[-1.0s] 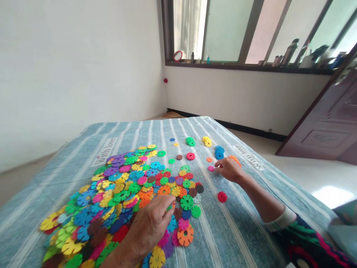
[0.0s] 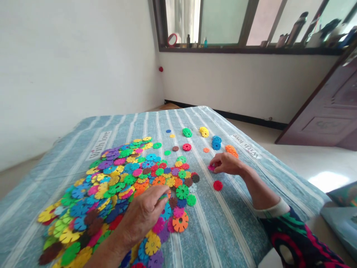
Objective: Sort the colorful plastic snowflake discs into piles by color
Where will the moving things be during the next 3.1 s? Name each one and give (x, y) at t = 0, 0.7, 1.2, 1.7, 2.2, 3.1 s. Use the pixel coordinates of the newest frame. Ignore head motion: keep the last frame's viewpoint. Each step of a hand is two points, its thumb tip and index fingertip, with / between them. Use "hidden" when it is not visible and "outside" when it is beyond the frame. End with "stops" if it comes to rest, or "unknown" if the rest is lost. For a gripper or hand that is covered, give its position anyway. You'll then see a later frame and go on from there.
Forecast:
left hand: (164, 197)/(169, 192) (164, 195)/(169, 191) (162, 196)/(169, 193) (178, 210)/(185, 197) (179, 210)/(181, 211) (161, 186)/(165, 191)
right hand: (215, 171)/(210, 169) (218, 189)/(222, 186) (221, 185)/(223, 181) (214, 174)/(215, 175) (197, 185)/(198, 190) (196, 181)/(198, 188)

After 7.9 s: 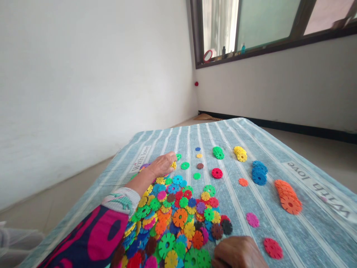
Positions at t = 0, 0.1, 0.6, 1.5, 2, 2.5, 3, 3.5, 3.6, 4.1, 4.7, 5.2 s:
bunch of yellow snowflake discs: (174, 165) (174, 165) (177, 163) (244, 149) (241, 152) (241, 154) (241, 154) (242, 154) (242, 155) (242, 155) (242, 156) (244, 157)
left hand: (172, 169)/(175, 165) (172, 168)/(175, 166) (174, 168)/(176, 166) (248, 156)/(240, 154) (245, 161)/(238, 154) (241, 161)/(238, 152) (239, 161)/(237, 156) (236, 161)/(237, 157) (238, 161)/(237, 157) (239, 161)/(236, 160) (243, 161)/(240, 158) (243, 160)/(239, 157)
right hand: (218, 256)/outside (218, 256)/(227, 267) (219, 260)/outside (210, 256)/(219, 260) stops

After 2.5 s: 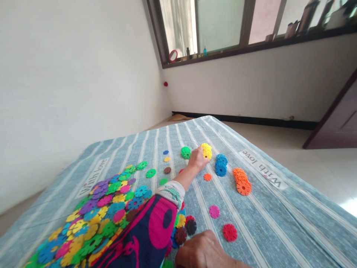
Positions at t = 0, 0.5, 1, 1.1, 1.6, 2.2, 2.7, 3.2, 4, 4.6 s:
left hand: (208, 160)/(204, 152) (206, 161)/(204, 156) (204, 161)/(204, 157) (205, 161)/(204, 157) (206, 161)/(204, 160) (209, 160)/(207, 157) (209, 159)/(205, 157) (199, 161)/(200, 159) (206, 162)/(211, 160) (205, 160)/(212, 157)

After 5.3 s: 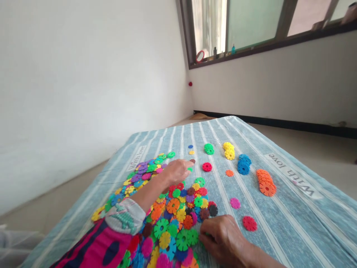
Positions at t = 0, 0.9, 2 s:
left hand: (187, 172)/(190, 171) (156, 196)/(164, 186) (147, 187)/(152, 190)

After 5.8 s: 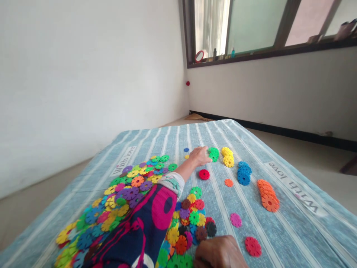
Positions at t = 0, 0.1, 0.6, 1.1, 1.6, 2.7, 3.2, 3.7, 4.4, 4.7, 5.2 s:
bunch of green snowflake discs: hidden hidden (165, 160) (165, 160) (165, 159) (165, 160) (208, 155) (213, 159) stops
left hand: (211, 161)/(207, 151) (202, 160)/(198, 153) (153, 167)/(147, 169) (161, 161)/(156, 161) (164, 158)/(160, 157) (168, 157)/(165, 158) (206, 157)/(206, 155) (215, 156)/(212, 154) (215, 160)/(211, 156) (214, 161)/(211, 156) (213, 163)/(212, 157)

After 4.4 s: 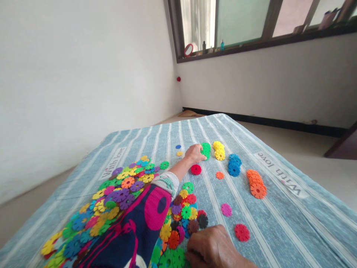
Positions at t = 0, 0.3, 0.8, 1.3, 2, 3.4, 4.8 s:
left hand: (206, 155)/(202, 152) (206, 157)/(202, 152) (204, 159)/(203, 153) (201, 160)/(202, 159) (202, 155)/(201, 156) (203, 156)/(200, 157) (169, 157)/(165, 159)

